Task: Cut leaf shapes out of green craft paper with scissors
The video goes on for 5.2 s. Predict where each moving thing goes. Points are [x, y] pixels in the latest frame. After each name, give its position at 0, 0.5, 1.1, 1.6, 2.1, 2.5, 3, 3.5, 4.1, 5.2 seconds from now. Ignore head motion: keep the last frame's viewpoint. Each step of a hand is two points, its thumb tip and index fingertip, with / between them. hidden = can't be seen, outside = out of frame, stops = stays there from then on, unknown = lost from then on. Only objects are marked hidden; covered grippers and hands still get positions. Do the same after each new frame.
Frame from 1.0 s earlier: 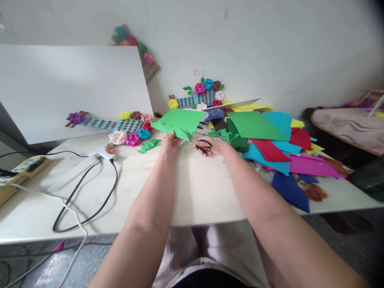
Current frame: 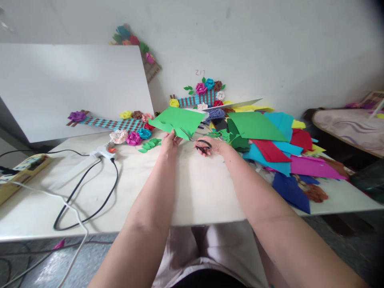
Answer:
green craft paper sheet: [176, 122] [178, 122] [179, 122] [182, 123] [183, 123] [184, 124] [185, 124] [187, 124] stops
right hand: [191, 144]/[195, 148] [192, 144]/[195, 148] [192, 143]/[194, 147] [192, 144]/[195, 147] [193, 146]/[197, 148] [194, 146]/[198, 148] [195, 147]/[199, 148] [195, 148]/[200, 149] [196, 150]/[201, 151] [195, 151]/[203, 151]

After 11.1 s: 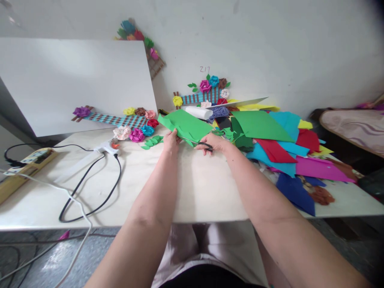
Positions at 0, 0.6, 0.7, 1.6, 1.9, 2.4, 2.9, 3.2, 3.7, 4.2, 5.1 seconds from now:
left hand: [178, 127]/[177, 129] [180, 129]/[180, 130] [180, 129]/[180, 130] [179, 130]/[179, 130] [180, 130]/[180, 130] [181, 128]/[181, 129] [189, 134]/[188, 137] [189, 138]/[187, 136] [188, 139]/[186, 137] [188, 138]/[180, 130] [188, 138]/[182, 120]
right hand: [193, 150]/[201, 151] [196, 150]/[202, 151] [195, 150]/[200, 151] [196, 149]/[202, 150] [196, 150]/[203, 150] [195, 148]/[203, 147] [190, 146]/[199, 145] [189, 146]/[198, 146] [191, 143]/[199, 145] [191, 143]/[199, 145] [198, 139]/[199, 143]

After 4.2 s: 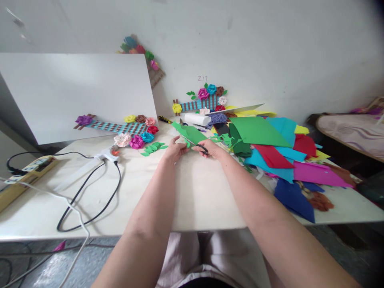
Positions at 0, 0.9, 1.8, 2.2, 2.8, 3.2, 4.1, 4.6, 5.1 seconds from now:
left hand: [187, 144]/[180, 136] [187, 144]/[181, 127] [187, 144]/[181, 128] [186, 145]/[181, 128] [186, 140]/[183, 134] [189, 141]/[186, 142] stops
right hand: [190, 149]/[199, 151] [197, 145]/[198, 149] [197, 148]/[200, 151] [195, 148]/[200, 150] [194, 146]/[199, 143] [194, 149]/[197, 145] [196, 153]/[196, 145] stops

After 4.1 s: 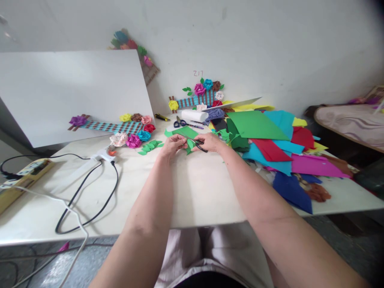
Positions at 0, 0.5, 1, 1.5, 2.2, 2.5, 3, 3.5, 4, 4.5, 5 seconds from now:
right hand: [193, 150]/[194, 142] [193, 150]/[193, 141] [193, 150]/[193, 142] [193, 148]/[194, 142] [200, 150]/[203, 142] [200, 147]/[201, 143] [192, 139]/[193, 142] [191, 143]/[192, 147] [192, 140]/[193, 145] [189, 142]/[191, 145] [185, 144]/[193, 146]

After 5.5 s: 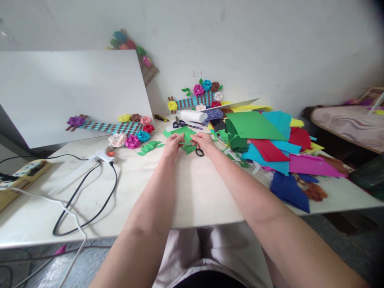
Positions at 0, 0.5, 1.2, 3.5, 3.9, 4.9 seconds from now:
left hand: [185, 134]/[179, 139] [194, 145]/[191, 148] [196, 144]/[191, 148] [172, 139]/[167, 138] [172, 140]/[169, 138] [179, 139]/[177, 140]
right hand: [190, 136]/[192, 139] [195, 131]/[198, 137] [197, 128]/[197, 137] [197, 142]/[196, 144] stops

